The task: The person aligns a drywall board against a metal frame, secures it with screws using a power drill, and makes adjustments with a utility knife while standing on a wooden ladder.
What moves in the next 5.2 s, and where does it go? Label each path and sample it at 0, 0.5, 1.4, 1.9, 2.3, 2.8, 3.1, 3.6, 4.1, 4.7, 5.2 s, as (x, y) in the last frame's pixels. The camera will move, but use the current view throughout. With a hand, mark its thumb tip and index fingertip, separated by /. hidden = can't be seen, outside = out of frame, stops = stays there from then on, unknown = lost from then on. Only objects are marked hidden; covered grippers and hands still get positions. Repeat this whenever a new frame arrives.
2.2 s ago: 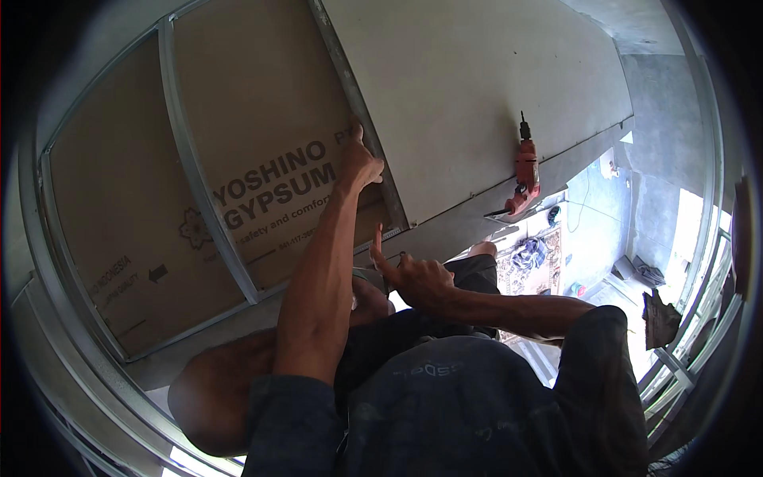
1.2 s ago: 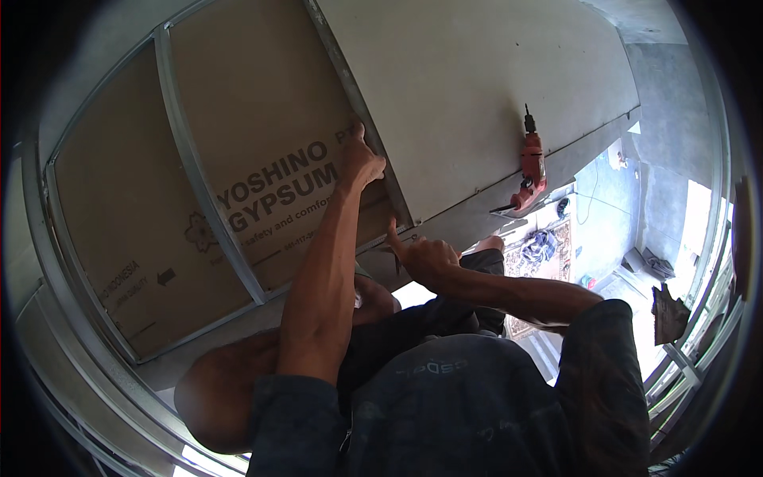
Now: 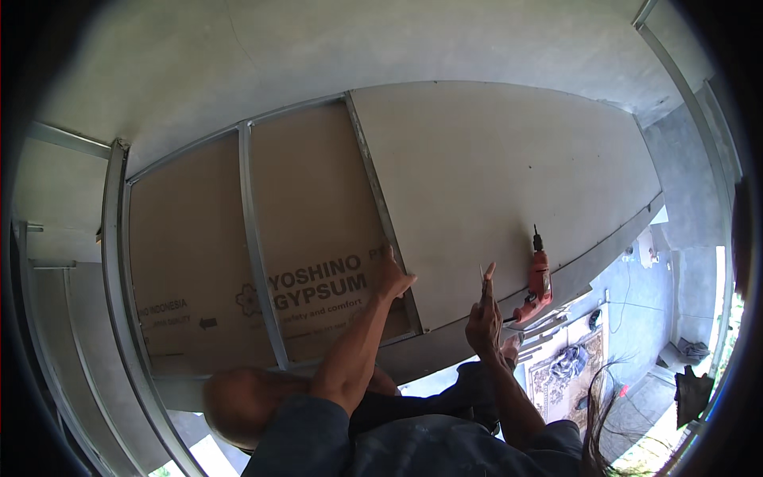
red power drill: (539, 278) (539, 278) (539, 278) (539, 278) (539, 278) (539, 278) (538, 276) (558, 271) (514, 330) (471, 351) (466, 350)
orange-handled tin snips: (488, 284) (489, 269) (470, 312) (474, 278) (473, 260) stops
left hand: (413, 275)/(387, 245) (417, 282)/(391, 268) (415, 283)/(394, 265) (414, 286)/(392, 265) (413, 285)/(390, 264) (413, 283)/(388, 263) (414, 282)/(389, 262) (413, 283)/(390, 263) (415, 282)/(392, 262) (424, 281)/(398, 262) (415, 276)/(401, 263)
right hand: (480, 305)/(491, 277) (482, 290)/(495, 263) (460, 342)/(474, 307) (463, 305)/(476, 272) (466, 278)/(469, 265) (547, 289)/(534, 293) (547, 285)/(534, 287) (569, 290)/(548, 289) (522, 363)/(544, 329) (486, 380)/(502, 349) (485, 379)/(499, 347)

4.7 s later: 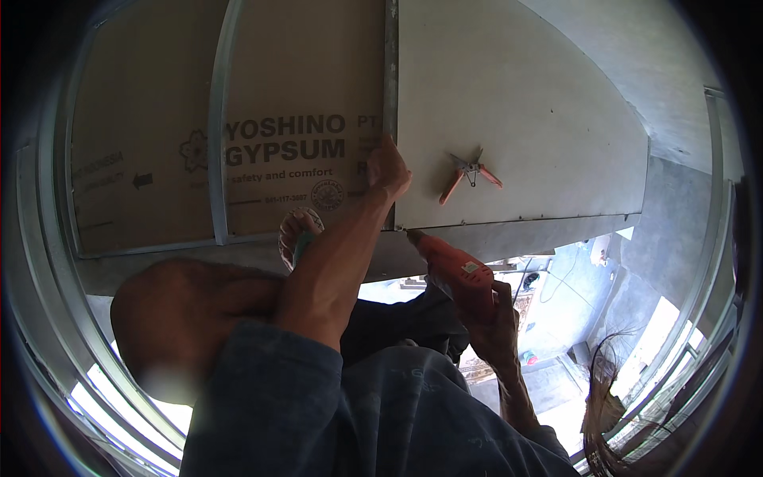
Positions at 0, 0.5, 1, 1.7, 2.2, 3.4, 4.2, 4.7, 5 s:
red power drill: (463, 274) (456, 270) (480, 271) (529, 283) (539, 289) (520, 291) (471, 295) stops
right hand: (458, 310)/(486, 282) (457, 309)/(483, 278) (486, 311)/(506, 284) (524, 315)/(548, 294) (529, 328)/(542, 320) (504, 326)/(516, 312) (467, 341)/(489, 323) stops

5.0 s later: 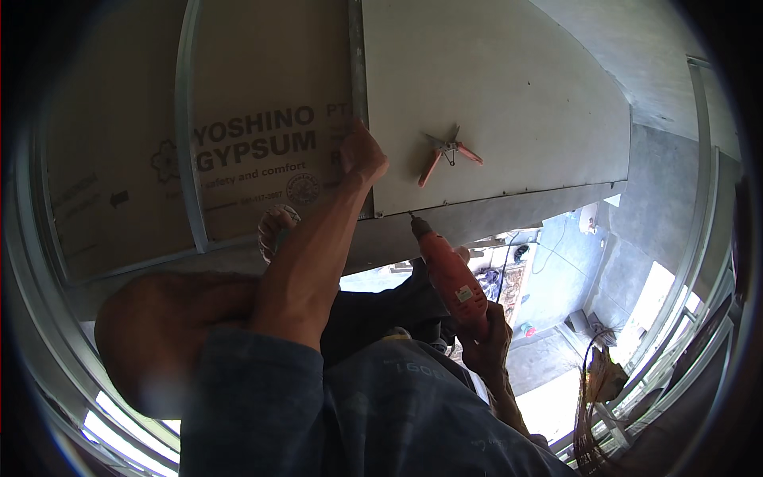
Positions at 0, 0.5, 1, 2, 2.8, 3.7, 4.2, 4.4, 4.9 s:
red power drill: (455, 281) (457, 278) (452, 256) (447, 253) (440, 251) (441, 244) (438, 243) (433, 255) (473, 257)
right hand: (456, 324)/(478, 307) (458, 323)/(479, 304) (450, 303)/(469, 283) (446, 300)/(464, 281) (452, 292)/(464, 268) (467, 285)/(465, 251) (467, 278)/(466, 251) (463, 284)/(459, 250) (503, 299)/(505, 261)

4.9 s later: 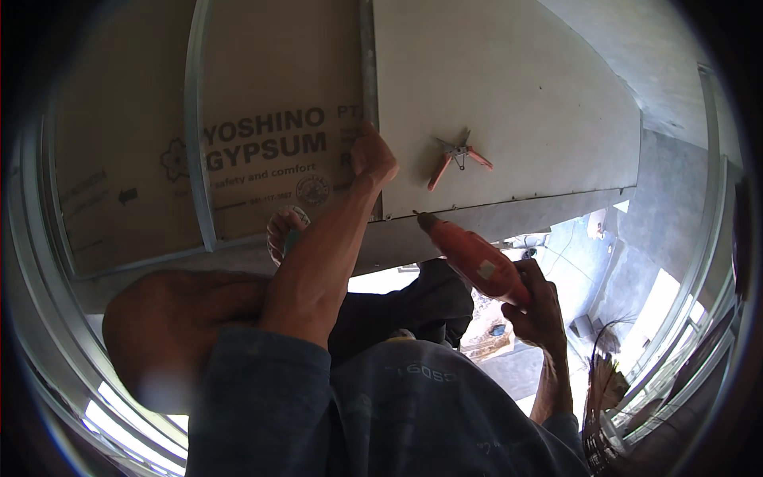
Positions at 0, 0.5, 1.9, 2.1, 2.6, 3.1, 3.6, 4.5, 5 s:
red power drill: (480, 264) (513, 260) (527, 247) (523, 245) (515, 249) (522, 260) (514, 253) (517, 179) (488, 132)
small black screw: hidden hidden hidden hidden hidden (463, 146) (450, 145) (436, 110) (410, 96)
left hand: (385, 154)/(369, 130) (386, 155)/(362, 126) outside outside (422, 109)/(424, 108) (455, 131)/(453, 135) (450, 136)/(451, 136) (377, 114)/(349, 86) (381, 116)/(363, 93)
right hand: (508, 307)/(512, 269) (497, 314)/(528, 272) (510, 294)/(524, 263) (510, 290)/(521, 264) (501, 304)/(519, 261) (512, 319)/(526, 273) (502, 311)/(520, 266) (516, 237)/(525, 190) (495, 184)/(494, 140)

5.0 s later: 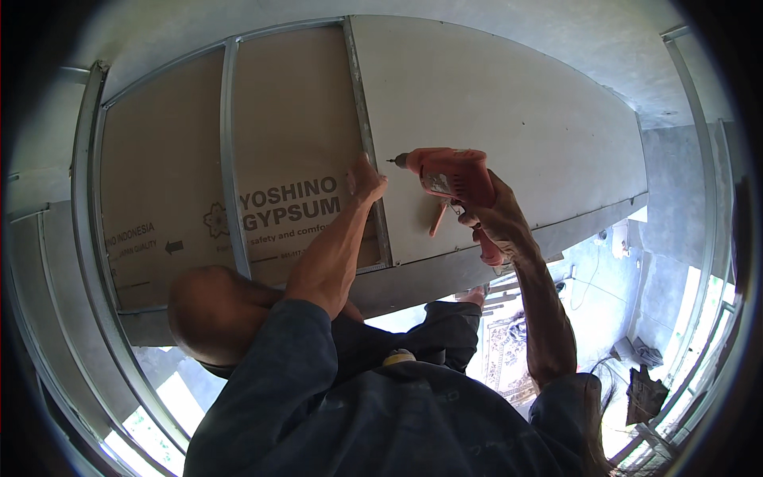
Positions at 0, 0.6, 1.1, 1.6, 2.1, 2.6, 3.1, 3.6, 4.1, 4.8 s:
red power drill: (455, 176) (442, 166) (438, 165) (436, 165) (438, 166) (434, 159) (436, 159) (431, 160) stops
right hand: (467, 217)/(464, 181) (454, 200)/(450, 172) (452, 198)/(448, 170) (453, 201)/(448, 175) (453, 200)/(448, 172) (460, 189)/(445, 160) (465, 182)/(447, 152) (462, 181)/(442, 152) stops

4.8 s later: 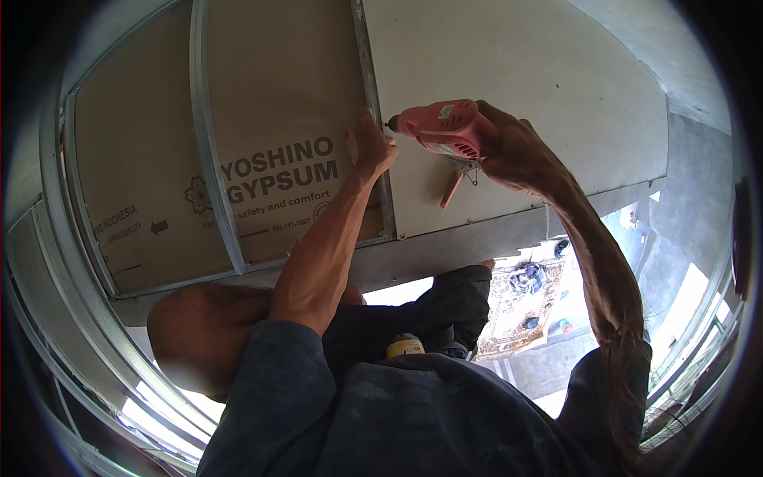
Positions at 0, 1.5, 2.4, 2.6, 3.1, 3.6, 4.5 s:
red power drill: (451, 129) (573, 254) (572, 274) (569, 274) (565, 266) (556, 264) (551, 275)
left hand: (388, 140)/(371, 121) (379, 112)/(360, 108) (412, 355)/(404, 343) (403, 383)/(416, 374) (398, 364)/(402, 349) (403, 357)/(392, 353) (424, 298)/(411, 296)
right hand: (489, 158)/(465, 118) (560, 308)/(573, 268) (543, 326)/(569, 283) (540, 328)/(564, 284) (539, 319)/(564, 276) (528, 321)/(554, 276) (530, 335)/(551, 287)

